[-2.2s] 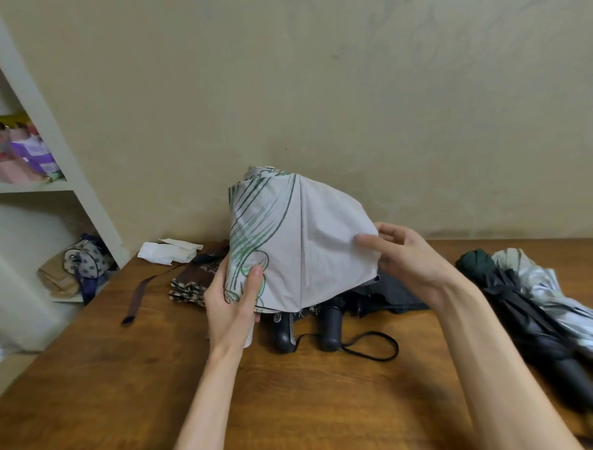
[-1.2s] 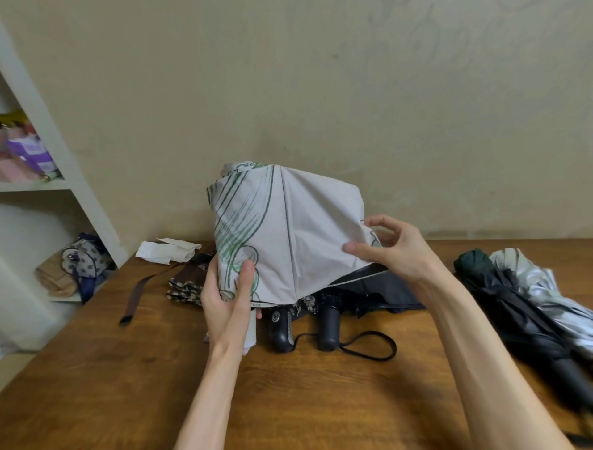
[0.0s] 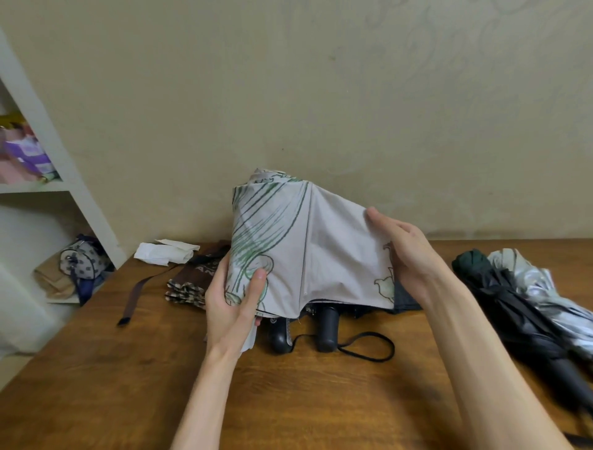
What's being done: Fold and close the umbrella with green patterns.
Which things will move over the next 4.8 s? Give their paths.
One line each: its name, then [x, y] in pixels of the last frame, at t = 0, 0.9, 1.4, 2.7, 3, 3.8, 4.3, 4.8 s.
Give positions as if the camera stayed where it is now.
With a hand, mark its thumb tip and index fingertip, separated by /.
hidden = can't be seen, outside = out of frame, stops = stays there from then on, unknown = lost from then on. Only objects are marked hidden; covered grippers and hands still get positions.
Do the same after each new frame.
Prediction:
white umbrella with green patterns: [278, 249] [284, 253] [280, 249] [274, 243] [284, 246] [286, 250] [295, 254] [282, 235]
left hand: [261, 271]/[247, 246] [266, 275]/[249, 247] [260, 271]/[242, 245] [262, 259]/[237, 238] [261, 270]/[259, 236] [261, 269]/[245, 234] [262, 274]/[268, 245] [241, 266]/[246, 237]
right hand: [366, 216]/[354, 221] [369, 227]/[381, 238] [382, 221]/[380, 228] [354, 198]/[346, 210] [296, 217]/[296, 224] [297, 200]/[304, 203] [313, 179]/[316, 174] [278, 238]/[305, 216]

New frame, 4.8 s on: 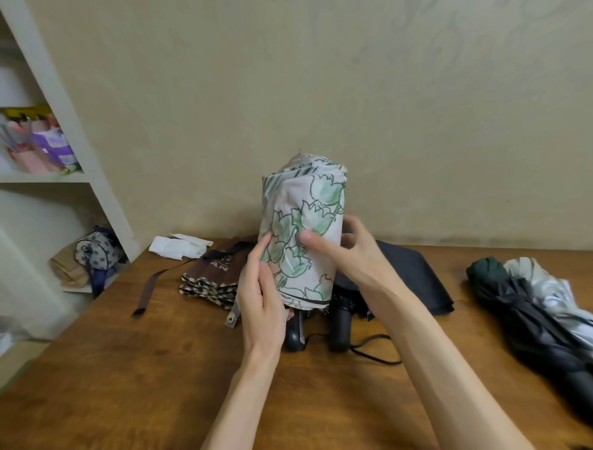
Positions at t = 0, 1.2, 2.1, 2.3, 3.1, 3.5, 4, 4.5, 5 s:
white umbrella with green patterns: [301, 234] [317, 224] [293, 230] [295, 231] [293, 231] [299, 219] [271, 224] stops
left hand: [259, 262]/[265, 234] [331, 265]/[295, 231] [282, 256]/[269, 241] [279, 261]/[262, 236] [272, 262]/[269, 253] [279, 257]/[278, 253] [254, 252]/[257, 262] stops
right hand: [299, 236]/[324, 216] [323, 223]/[312, 210] [361, 230]/[389, 187] [379, 233]/[381, 209] [377, 214]/[386, 220] [404, 177]/[430, 159] [392, 209]/[392, 204] [359, 237]/[361, 229] [383, 232]/[382, 228]

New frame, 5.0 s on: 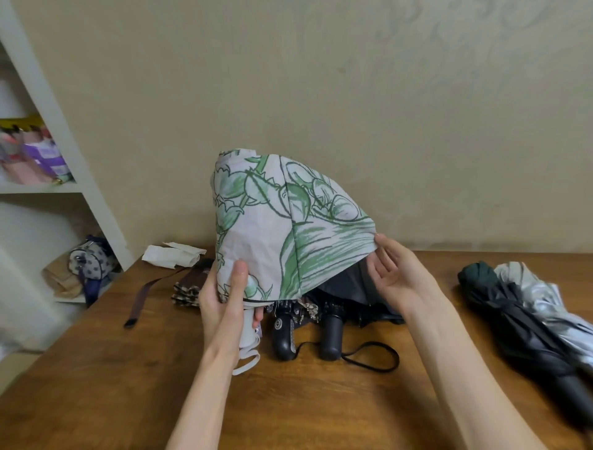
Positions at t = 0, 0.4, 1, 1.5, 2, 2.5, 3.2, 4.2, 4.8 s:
white umbrella with green patterns: [261, 232] [257, 232] [253, 230] [252, 230] [273, 237] [287, 241] [279, 240] stops
left hand: [245, 260]/[248, 267] [239, 259]/[246, 269] [230, 261]/[237, 267] [234, 261]/[239, 265] [255, 265]/[257, 263] [269, 272]/[265, 261] [267, 273]/[244, 244] [260, 270]/[245, 248] [271, 263]/[247, 242]
right hand: [373, 239]/[372, 235] [361, 236]/[351, 232] [362, 237]/[356, 233] [354, 240]/[352, 236] [365, 220]/[360, 231] [376, 207]/[362, 219] [367, 212]/[372, 216] [381, 207]/[373, 221] [369, 192]/[362, 219]

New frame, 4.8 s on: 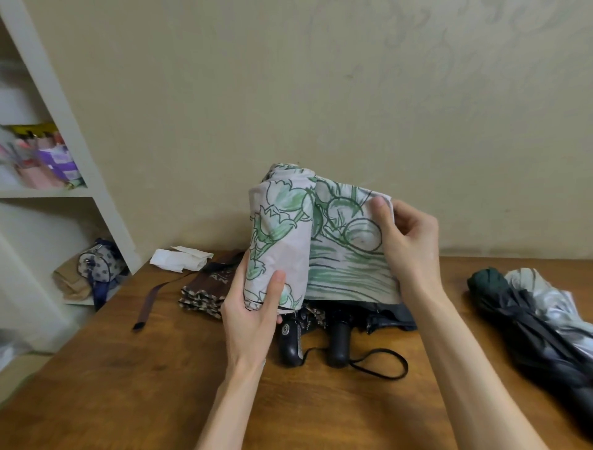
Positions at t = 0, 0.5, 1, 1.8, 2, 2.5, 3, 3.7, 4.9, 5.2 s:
white umbrella with green patterns: [289, 241] [303, 250] [304, 253] [304, 253] [304, 252] [308, 256] [306, 246] [323, 245] [296, 259] [291, 257]
left hand: [279, 269]/[256, 247] [278, 291]/[277, 247] [278, 280]/[272, 249] [311, 288]/[288, 250] [302, 287]/[283, 247] [306, 290]/[285, 252] [297, 283]/[273, 250] [335, 293]/[290, 251] [287, 281]/[260, 249] [286, 283]/[258, 249]
right hand: [378, 198]/[370, 225] [318, 207]/[305, 217] [315, 218]/[314, 207] [304, 197]/[307, 201] [300, 201]/[306, 196] [299, 190]/[311, 196] [297, 236]/[314, 222] [298, 238]/[312, 233] [376, 246]/[376, 229] [370, 232]/[371, 232]

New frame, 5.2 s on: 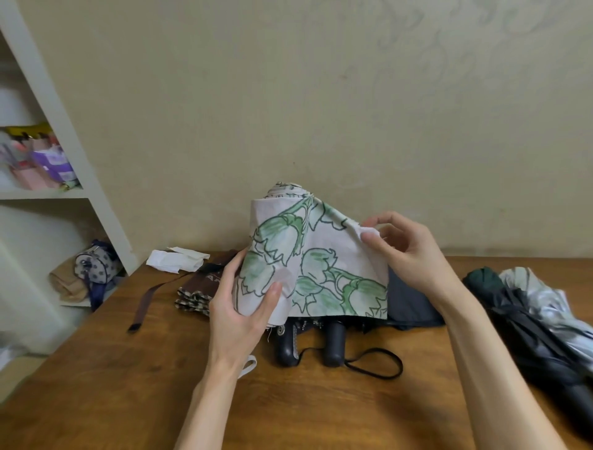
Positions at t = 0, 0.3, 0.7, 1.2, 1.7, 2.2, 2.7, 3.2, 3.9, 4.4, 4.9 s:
white umbrella with green patterns: [285, 258] [289, 261] [284, 257] [286, 258] [283, 258] [281, 257] [289, 262] [287, 261] [285, 257] [277, 254] [267, 251]
left hand: [280, 283]/[253, 250] [281, 289]/[256, 250] [276, 285]/[251, 250] [279, 285]/[253, 252] [275, 285]/[251, 253] [275, 285]/[251, 254] [281, 290]/[257, 253] [279, 289]/[258, 253] [278, 284]/[256, 251] [271, 280]/[250, 250] [262, 273]/[240, 250]
right hand: [364, 232]/[365, 232] [370, 235]/[383, 244] [364, 233]/[365, 241] [367, 238]/[370, 247] [376, 234]/[381, 226] [374, 234]/[374, 229] [374, 254]/[375, 252] [395, 231]/[393, 238] [379, 220]/[374, 235] [370, 232]/[365, 234] [354, 252]/[351, 257]

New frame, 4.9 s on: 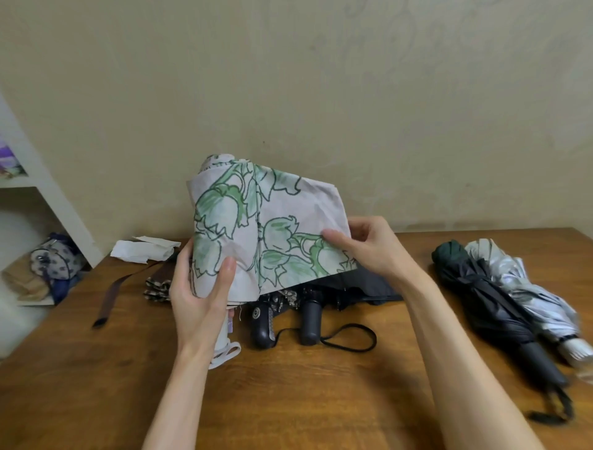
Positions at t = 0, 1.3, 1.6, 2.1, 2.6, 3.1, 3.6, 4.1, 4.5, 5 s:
white umbrella with green patterns: [237, 234] [254, 239] [260, 242] [259, 242] [265, 242] [284, 243] [284, 246] [297, 251] [298, 249] [281, 243]
left hand: [232, 257]/[207, 235] [247, 267]/[225, 236] [253, 270]/[232, 238] [254, 268]/[230, 236] [263, 266]/[235, 234] [276, 278]/[276, 252] [266, 271]/[215, 236] [282, 276]/[294, 248] [315, 287]/[265, 242] [284, 272]/[271, 260]
right hand: [327, 231]/[324, 237] [347, 204]/[344, 210] [350, 207]/[347, 210] [349, 201]/[347, 212] [314, 196]/[314, 204] [301, 206]/[289, 200] [297, 199]/[316, 176] [319, 195]/[337, 180] [300, 201]/[317, 182] [321, 220]/[317, 199]

